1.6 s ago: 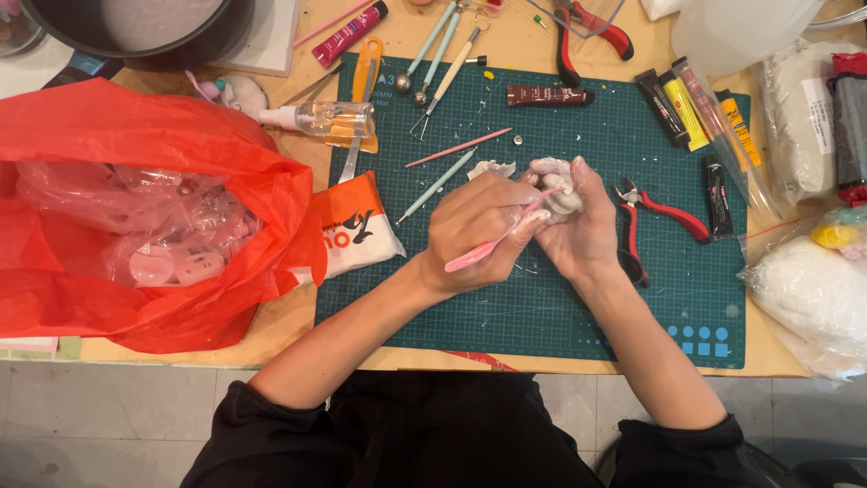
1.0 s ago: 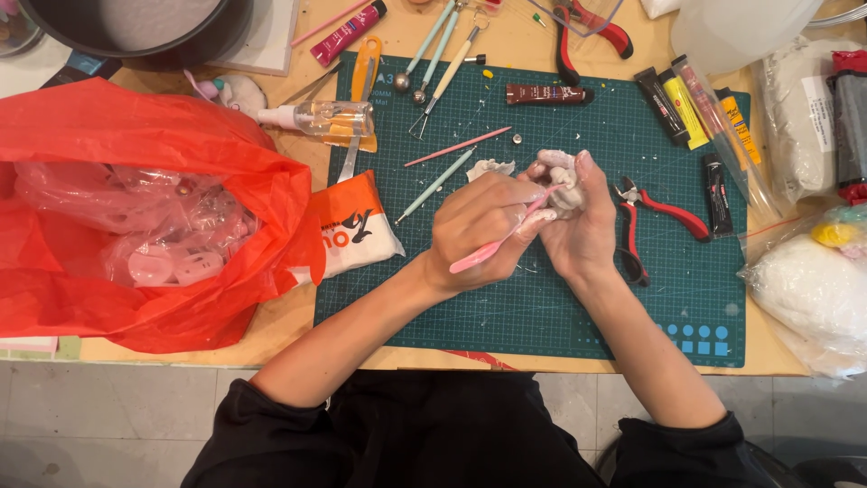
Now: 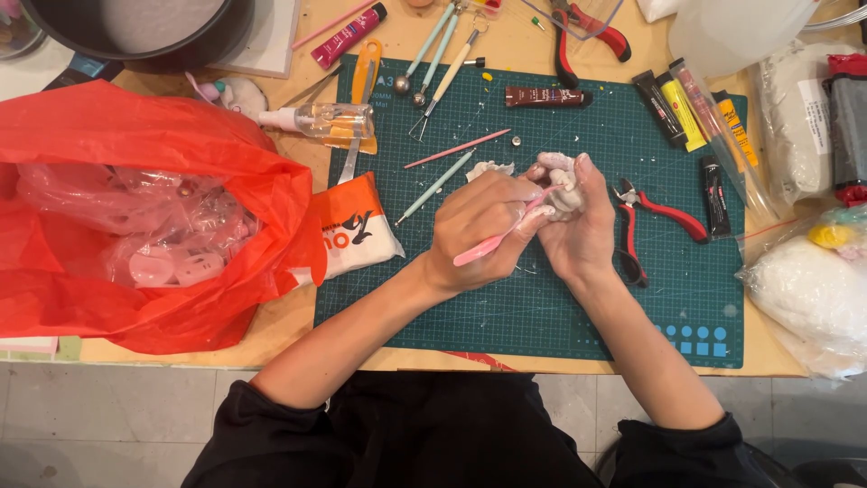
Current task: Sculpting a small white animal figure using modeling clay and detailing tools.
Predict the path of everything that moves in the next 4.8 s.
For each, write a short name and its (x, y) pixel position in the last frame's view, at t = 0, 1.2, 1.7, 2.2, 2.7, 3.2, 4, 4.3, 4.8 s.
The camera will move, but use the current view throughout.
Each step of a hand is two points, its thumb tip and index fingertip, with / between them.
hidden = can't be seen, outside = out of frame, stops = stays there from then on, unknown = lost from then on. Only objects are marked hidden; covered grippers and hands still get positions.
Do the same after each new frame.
small white clay figure: (565, 194) (565, 195) (566, 196) (566, 195) (566, 195) (569, 200) (547, 227) stops
pink sculpting tool with flat curved blade: (504, 232) (505, 235) (504, 235) (508, 238) (507, 235) (485, 213) (488, 165) stops
left hand: (551, 214)/(518, 219) (553, 218)/(516, 221) (551, 216)/(517, 221) (553, 220)/(520, 222) (555, 221)/(521, 223) (536, 214)/(512, 211) (518, 188)/(510, 170) stops
right hand: (590, 159)/(546, 162) (589, 160)/(547, 164) (591, 163)/(549, 164) (588, 163)/(546, 165) (588, 163)/(546, 165) (600, 171)/(554, 180) (598, 201)/(520, 205) (600, 196)/(527, 223) (603, 201)/(527, 222)

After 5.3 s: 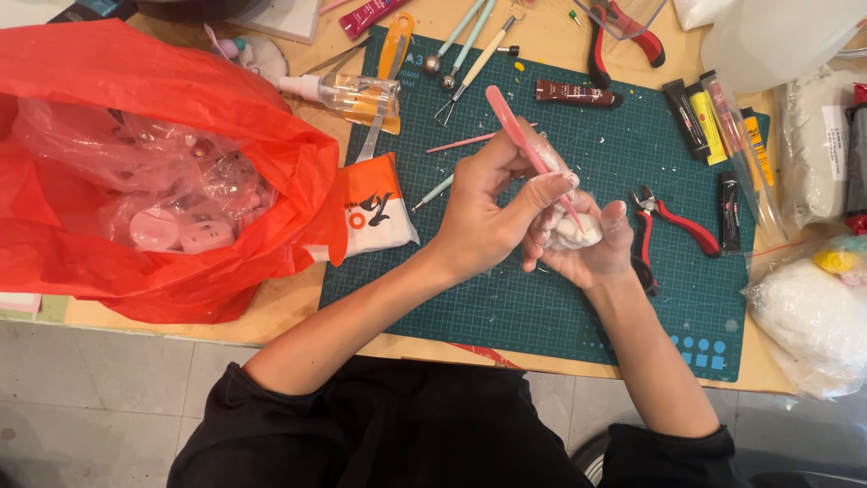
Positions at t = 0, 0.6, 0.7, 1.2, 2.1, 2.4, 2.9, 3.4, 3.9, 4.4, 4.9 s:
small white clay figure: (576, 230) (575, 230) (574, 230) (579, 227) (619, 193) (620, 191) (619, 191) (620, 191) (619, 190) (593, 199) (588, 208)
pink sculpting tool with flat curved blade: (535, 157) (538, 160) (539, 161) (538, 141) (576, 191) (573, 209) (571, 209) (575, 210) (578, 193) (558, 170) (563, 176)
left hand: (564, 182)/(555, 171) (566, 180)/(557, 169) (565, 181)/(557, 170) (556, 164)/(554, 145) (540, 201)/(577, 173) (543, 214)/(580, 185) (544, 215)/(580, 187) (548, 216)/(580, 187) (541, 198)/(576, 177) (541, 174)/(567, 173) (535, 176)/(563, 177)
right hand: (629, 206)/(547, 214) (629, 204)/(543, 211) (627, 205)/(544, 215) (637, 197)/(559, 223) (690, 163)/(607, 168) (688, 162)/(610, 171) (687, 160)/(610, 163) (689, 159)/(614, 164) (686, 155)/(613, 161) (642, 158)/(574, 174) (636, 172)/(564, 190)

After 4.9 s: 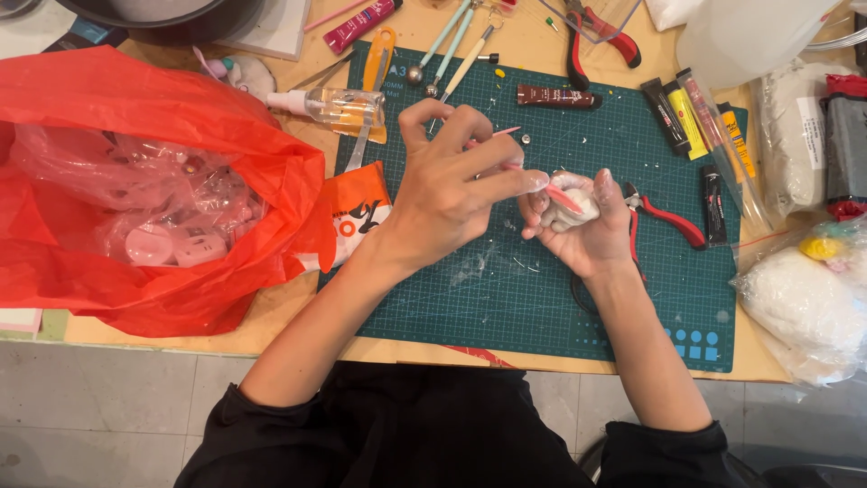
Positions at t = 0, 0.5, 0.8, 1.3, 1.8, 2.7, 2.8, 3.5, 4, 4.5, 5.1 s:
small white clay figure: (572, 207) (571, 188) (573, 188) (571, 190) (574, 190) (583, 205) (579, 205) (589, 188) (586, 186) (588, 192) (573, 203)
pink sculpting tool with flat curved blade: (520, 172) (505, 158) (514, 163) (511, 163) (509, 167) (384, 149) stops
left hand: (514, 178)/(540, 177) (500, 164)/(525, 152) (519, 176)/(540, 156) (513, 174)/(536, 158) (509, 176)/(536, 163) (446, 114)/(459, 94) (495, 136)/(505, 108) (577, 212)/(592, 183) (571, 219)/(595, 183) (577, 221)/(587, 189) (552, 220)/(572, 196)
right hand: (615, 170)/(547, 191) (614, 144)/(550, 148) (616, 145)/(558, 148) (610, 149)/(553, 157) (617, 149)/(559, 158) (649, 164)/(562, 192) (644, 168)/(561, 193) (647, 162)/(576, 155) (649, 160)/(570, 160) (648, 161)/(566, 170) (621, 170)/(546, 176)

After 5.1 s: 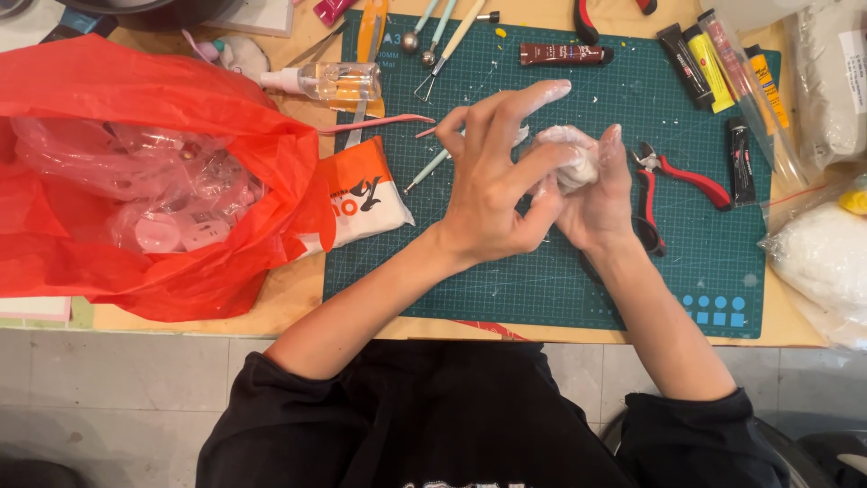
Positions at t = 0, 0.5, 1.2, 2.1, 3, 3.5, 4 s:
small white clay figure: (576, 167) (570, 169) (582, 161) (579, 165) (581, 189) stops
left hand: (549, 185)/(568, 159) (540, 180)/(566, 155) (555, 183)/(569, 164) (551, 188)/(579, 158) (563, 215)/(583, 195) stops
right hand: (626, 127)/(548, 140) (623, 127)/(548, 140) (634, 126)/(558, 151) (634, 124)/(541, 135) (650, 165)/(556, 191) (643, 164)/(547, 186) (641, 164)/(549, 185)

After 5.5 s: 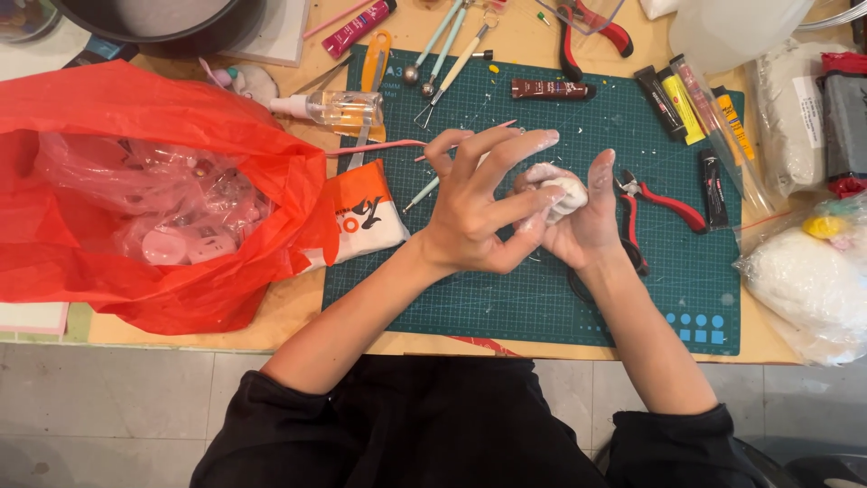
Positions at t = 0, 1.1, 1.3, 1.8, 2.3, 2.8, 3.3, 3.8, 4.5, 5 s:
left hand: (536, 216)/(551, 197) (549, 186)/(550, 173) (547, 183)/(549, 172) (543, 180)/(549, 161) (545, 184)/(547, 173) (556, 207)/(568, 189) (561, 216)/(570, 202) (556, 207)/(561, 192) (553, 211)/(552, 190) (548, 208)/(556, 189)
right hand: (621, 152)/(531, 179) (595, 133)/(522, 160) (588, 132)/(521, 161) (589, 130)/(521, 152) (583, 133)/(530, 158) (625, 155)/(549, 182) (624, 166)/(545, 190) (618, 150)/(538, 167) (603, 158)/(536, 171) (604, 156)/(536, 171)

